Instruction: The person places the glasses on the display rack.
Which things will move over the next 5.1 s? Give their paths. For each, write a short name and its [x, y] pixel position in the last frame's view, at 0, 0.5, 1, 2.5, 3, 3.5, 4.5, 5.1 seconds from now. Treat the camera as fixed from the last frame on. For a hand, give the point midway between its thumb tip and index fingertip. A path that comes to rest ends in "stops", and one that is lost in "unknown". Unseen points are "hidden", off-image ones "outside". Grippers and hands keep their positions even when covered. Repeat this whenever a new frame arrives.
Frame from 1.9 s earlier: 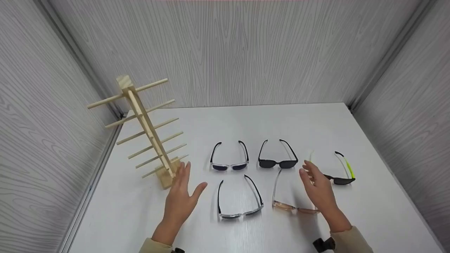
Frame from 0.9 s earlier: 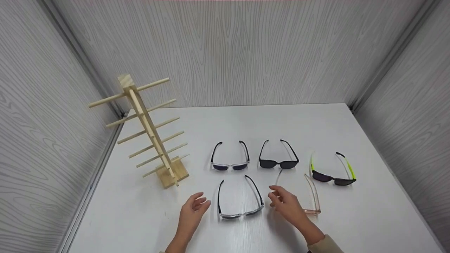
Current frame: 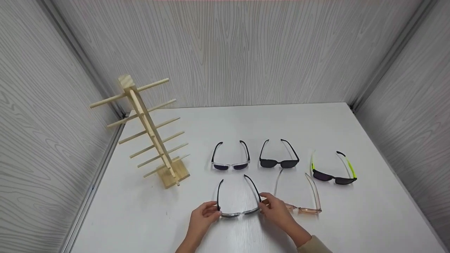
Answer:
clear-framed sunglasses with gray lenses and black arms: [240, 213] [237, 211] [232, 206] [201, 196] [187, 194] [179, 186] [176, 180] [176, 180]
left hand: [217, 203] [213, 202] [205, 198] [174, 195] [160, 193] [151, 186] [151, 179] [151, 180]
right hand: [255, 196] [253, 194] [248, 187] [214, 172] [201, 171] [191, 164] stops

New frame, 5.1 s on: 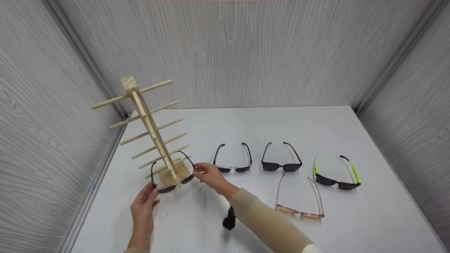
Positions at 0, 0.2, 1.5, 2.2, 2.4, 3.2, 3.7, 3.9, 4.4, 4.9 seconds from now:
left hand: [152, 181] [152, 180] [155, 190] [171, 184] [176, 184] [196, 180] [206, 179] [212, 179] [227, 180] [242, 181]
right hand: [190, 166] [190, 166] [208, 168] [222, 169] [227, 170] [247, 170] [267, 170] [273, 171] [298, 176] [322, 179]

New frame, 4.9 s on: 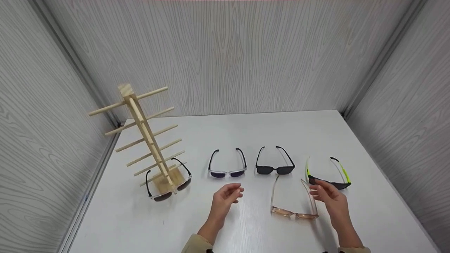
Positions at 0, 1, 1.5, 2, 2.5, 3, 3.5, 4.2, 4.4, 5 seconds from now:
translucent pink glasses: [294, 214] [294, 214] [294, 213] [293, 213] [292, 212] [291, 210] [290, 207] [281, 201] [278, 200] [270, 195]
left hand: [237, 184] [263, 193] [268, 199] [270, 202] [269, 199] [268, 195] [265, 191] [257, 187] [254, 187] [245, 184]
right hand: [314, 179] [323, 203] [316, 208] [313, 209] [311, 207] [312, 204] [308, 200] [300, 193] [297, 192] [288, 186]

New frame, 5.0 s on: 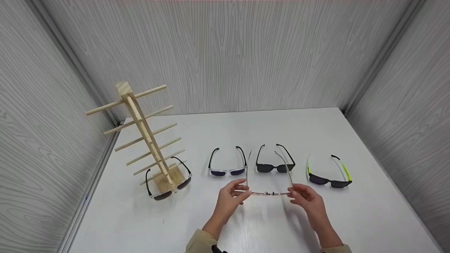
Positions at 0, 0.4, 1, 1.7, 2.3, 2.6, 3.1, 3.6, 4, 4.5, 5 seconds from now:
translucent pink glasses: [270, 194] [264, 191] [253, 191] [242, 192] [231, 191] [226, 191] [217, 193] [207, 193] [196, 194] [187, 188] [176, 186]
left hand: [245, 182] [238, 180] [228, 181] [216, 184] [205, 186] [199, 187] [188, 191] [179, 194] [168, 195] [157, 192] [149, 186]
right hand: [288, 184] [283, 181] [273, 180] [260, 178] [250, 175] [243, 176] [233, 176] [223, 174] [212, 173] [203, 170] [194, 166]

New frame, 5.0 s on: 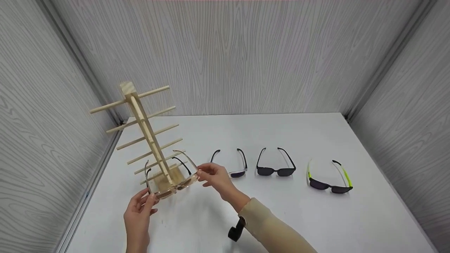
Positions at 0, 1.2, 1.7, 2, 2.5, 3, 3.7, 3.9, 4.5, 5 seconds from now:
left hand: [149, 186] [143, 181] [142, 181] [142, 182] [143, 184] [141, 186] [158, 195] [165, 195] [183, 192] [194, 187]
right hand: [194, 167] [188, 165] [188, 164] [188, 165] [189, 166] [192, 167] [205, 175] [209, 178] [222, 179] [230, 177]

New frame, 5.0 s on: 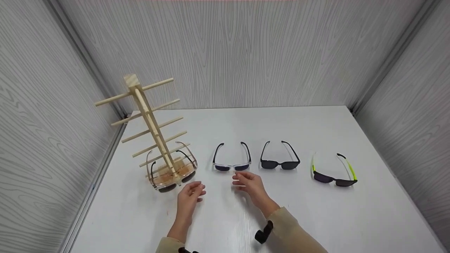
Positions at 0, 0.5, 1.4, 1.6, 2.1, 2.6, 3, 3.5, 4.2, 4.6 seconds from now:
left hand: [198, 180] [204, 177] [213, 170] [212, 169] [212, 165] [212, 162] [213, 161] [214, 162] stops
right hand: [234, 170] [244, 169] [249, 163] [249, 163] [248, 162] [248, 161] [247, 160] [248, 160] [251, 161] [254, 160]

